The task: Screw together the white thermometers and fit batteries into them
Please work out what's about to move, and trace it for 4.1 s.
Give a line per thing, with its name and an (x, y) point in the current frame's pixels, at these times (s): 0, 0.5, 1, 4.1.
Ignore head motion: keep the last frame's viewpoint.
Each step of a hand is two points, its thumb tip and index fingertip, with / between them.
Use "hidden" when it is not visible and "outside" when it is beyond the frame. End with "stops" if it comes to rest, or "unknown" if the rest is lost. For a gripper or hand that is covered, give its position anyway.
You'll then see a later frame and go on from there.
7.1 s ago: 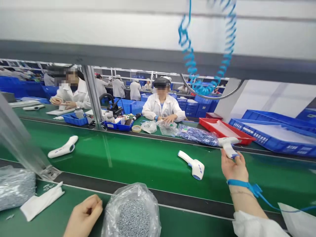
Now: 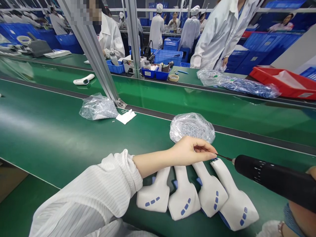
white thermometer with blue buttons: (236, 201) (236, 201) (229, 191) hidden
white thermometer with blue buttons: (183, 196) (183, 196) (183, 196) (169, 181)
black electric screwdriver: hidden hidden (249, 160) (218, 155)
left hand: (217, 158)/(216, 156) (214, 157)/(218, 149) (215, 215)/(218, 228) outside

